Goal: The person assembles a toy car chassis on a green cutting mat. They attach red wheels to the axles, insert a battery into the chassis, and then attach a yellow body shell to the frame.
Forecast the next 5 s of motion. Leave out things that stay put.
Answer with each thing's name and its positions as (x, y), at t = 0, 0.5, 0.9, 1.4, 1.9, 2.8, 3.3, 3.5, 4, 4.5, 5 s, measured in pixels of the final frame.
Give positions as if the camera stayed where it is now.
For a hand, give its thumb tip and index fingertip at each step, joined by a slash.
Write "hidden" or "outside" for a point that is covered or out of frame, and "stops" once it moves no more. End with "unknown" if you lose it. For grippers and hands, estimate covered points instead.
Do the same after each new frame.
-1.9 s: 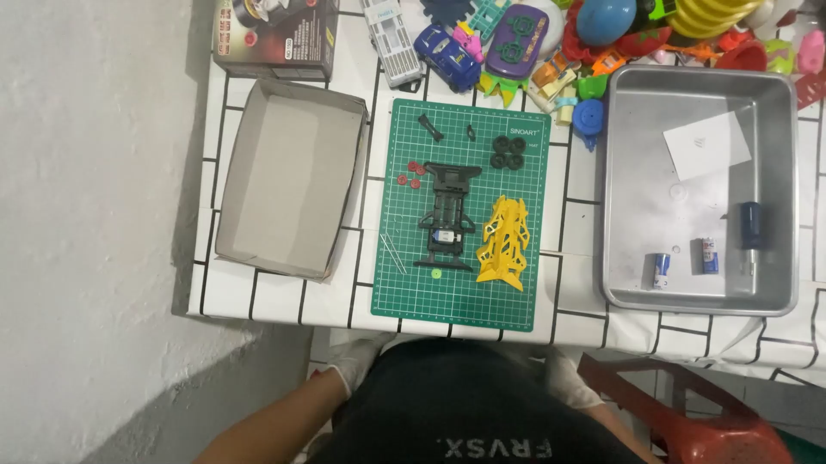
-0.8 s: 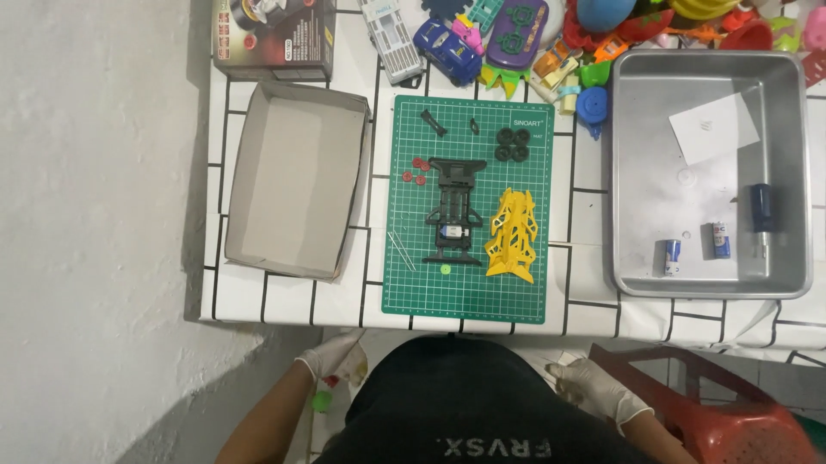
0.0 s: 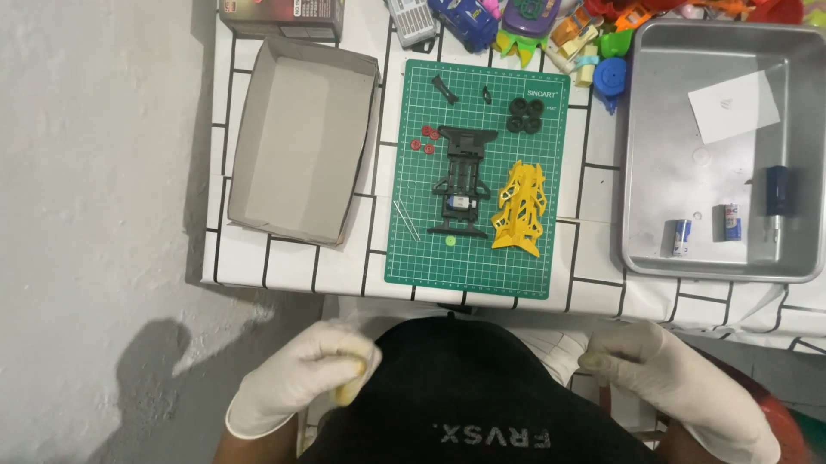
black plastic clip bar: (444, 90) (450, 102) (457, 114) (467, 135) (478, 193) (462, 173) (460, 171) (460, 171) (463, 171) (464, 165) (459, 171)
left hand: (366, 359)/(337, 399) (468, 125)/(463, 128) (434, 95)/(454, 97) (464, 141)/(475, 123) (461, 189)/(462, 159) (462, 223)/(453, 148) stops
right hand: (578, 356)/(620, 384) (583, 204)/(571, 152) (587, 174)/(584, 163) (544, 183)/(551, 157) (489, 200)/(488, 186) (468, 176)/(467, 169) (469, 174)/(465, 169) (469, 173)/(467, 170) (477, 176)/(470, 166) (483, 175)/(478, 155) (467, 174)/(466, 169)

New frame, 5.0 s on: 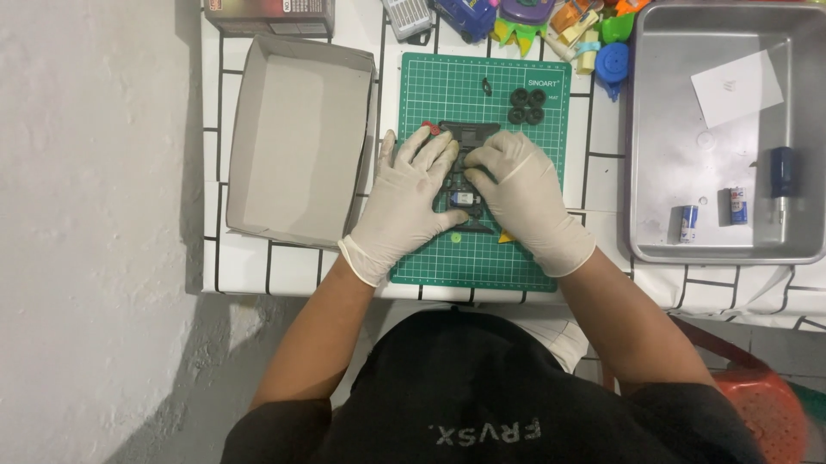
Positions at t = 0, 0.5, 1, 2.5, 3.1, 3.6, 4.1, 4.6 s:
left hand: (468, 219)/(456, 145) (470, 219)/(458, 147) (470, 219)/(456, 146) (430, 234)/(413, 198) (437, 243)/(397, 182) (433, 244)/(399, 181) (431, 241)/(404, 182) (427, 238)/(404, 180)
right hand: (472, 171)/(470, 165) (472, 172)/(470, 166) (473, 173)/(470, 166) (562, 214)/(559, 223) (559, 214)/(584, 169) (555, 209)/(582, 170) (555, 209)/(576, 173) (552, 209)/(576, 174)

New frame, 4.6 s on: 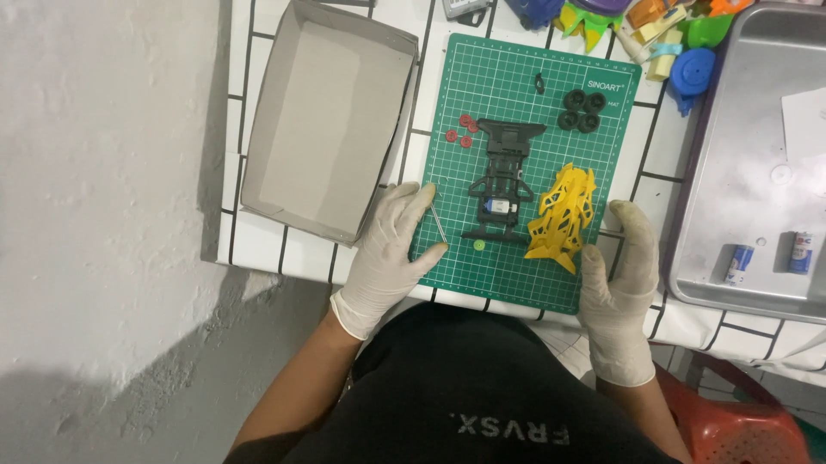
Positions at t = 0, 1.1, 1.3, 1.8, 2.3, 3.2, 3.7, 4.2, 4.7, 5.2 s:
small red roller wheel: (472, 126) (472, 126) hidden hidden hidden (496, 137) (535, 143) (570, 147) (545, 135) (547, 135)
left hand: (448, 246)/(432, 184) (474, 227)/(462, 173) (500, 199)/(484, 137) (495, 190)/(477, 129) (460, 133)/(457, 111) (494, 134)/(493, 124) (550, 189)/(554, 148) (536, 221)/(532, 149) (512, 236)/(519, 175) (511, 234)/(520, 175)
right hand: (589, 240)/(623, 204) (599, 249)/(626, 211) (605, 256)/(633, 215) (603, 256)/(632, 217) (597, 256)/(629, 216) (610, 263)/(629, 230) (538, 190)/(545, 176) (570, 143)/(572, 135) (552, 137)/(553, 131) (554, 145)/(559, 146)

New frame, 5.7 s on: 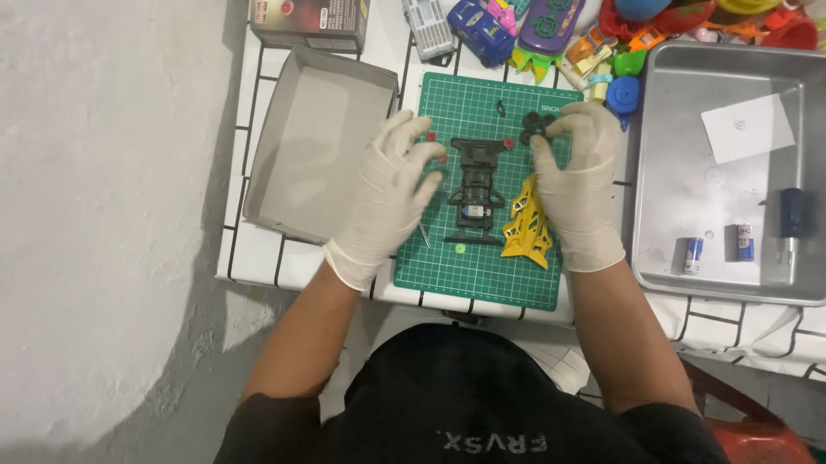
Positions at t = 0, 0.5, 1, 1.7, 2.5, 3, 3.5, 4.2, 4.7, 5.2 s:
black toy car chassis: (476, 189) (476, 189) (476, 189) (476, 189) (476, 189) (476, 189) (476, 189) (476, 189) (473, 185) (475, 171)
left hand: (440, 172)/(440, 151) (417, 192)/(414, 187) (420, 191)/(417, 186) (511, 186)/(515, 178) (502, 171)/(513, 168) (508, 179)/(509, 169) (506, 179)/(507, 169) (506, 214)/(492, 130) (496, 196)/(493, 137) (501, 197)/(502, 135)
right hand: (540, 138)/(549, 136) (556, 134)/(564, 137) (561, 136)/(566, 144) (504, 182)/(506, 177) (512, 170)/(514, 172) (503, 176)/(510, 179) (501, 173)/(507, 174) (537, 146)/(535, 145) (523, 151)/(520, 145) (519, 144)/(517, 140)

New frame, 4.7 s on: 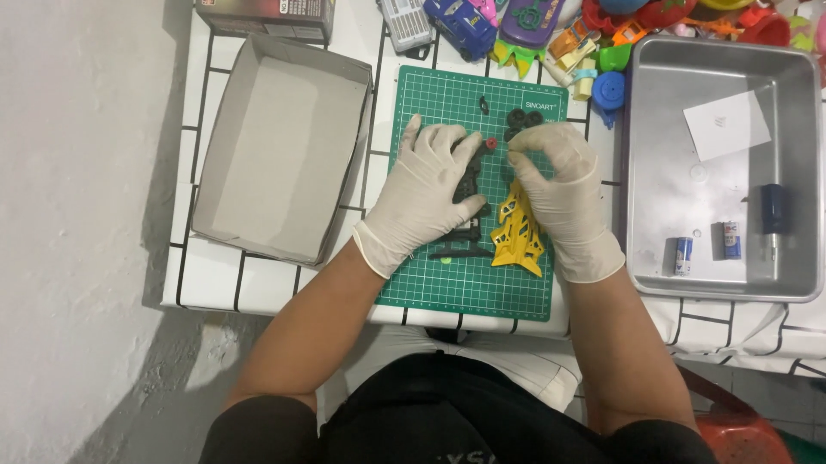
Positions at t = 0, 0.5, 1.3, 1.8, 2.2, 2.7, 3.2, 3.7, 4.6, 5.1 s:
left hand: (484, 201)/(478, 137) (490, 202)/(489, 135) (492, 204)/(497, 135) (493, 206)/(498, 136) (495, 207)/(499, 137) (494, 207)/(496, 138) (495, 207)/(498, 137) (494, 206)/(499, 137) (457, 139)/(459, 111) (409, 139)/(403, 136)
right hand: (513, 152)/(512, 145) (509, 144)/(508, 140) (511, 138)/(503, 142) (508, 139)/(503, 142) (511, 139)/(506, 148) (510, 145)/(515, 148) (516, 146)/(510, 148) (518, 148)/(510, 150) (563, 148)/(560, 115) (562, 143)/(559, 126)

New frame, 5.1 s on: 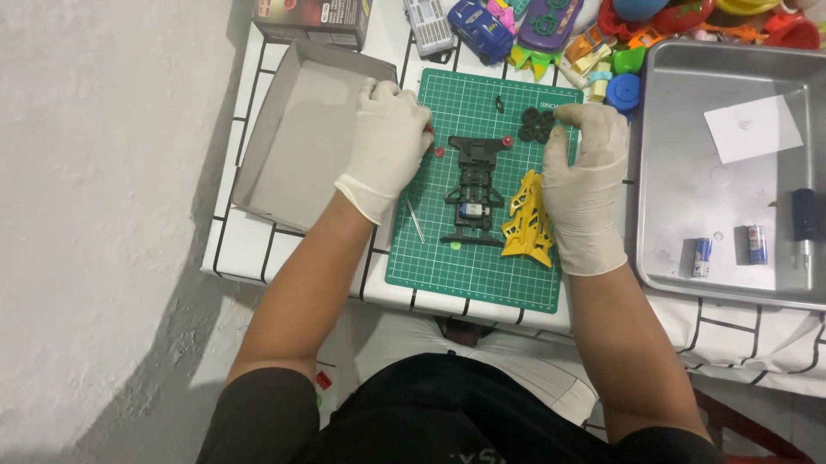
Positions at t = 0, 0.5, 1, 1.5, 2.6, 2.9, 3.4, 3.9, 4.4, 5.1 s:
small red roller wheel: (430, 130) (456, 149) (493, 177) (485, 175) (450, 136) (451, 137) (456, 137) (456, 137) (456, 137) hidden
left hand: (428, 133)/(422, 131) (432, 100)/(428, 111) (498, 172)/(495, 173) (473, 170)/(482, 171) (482, 218)/(473, 191) (481, 220)/(472, 194) (475, 211)/(468, 189) (411, 177)/(404, 181) (417, 176)/(420, 177) (462, 129)/(462, 115)
right hand: (565, 131)/(561, 115) (554, 133)/(546, 119) (481, 183)/(493, 163) (483, 177)/(485, 160) (451, 138)/(446, 128) (451, 138)/(447, 130) (477, 123)/(469, 113) (503, 110)/(490, 99) (500, 112)/(488, 106) (482, 151)/(483, 136)

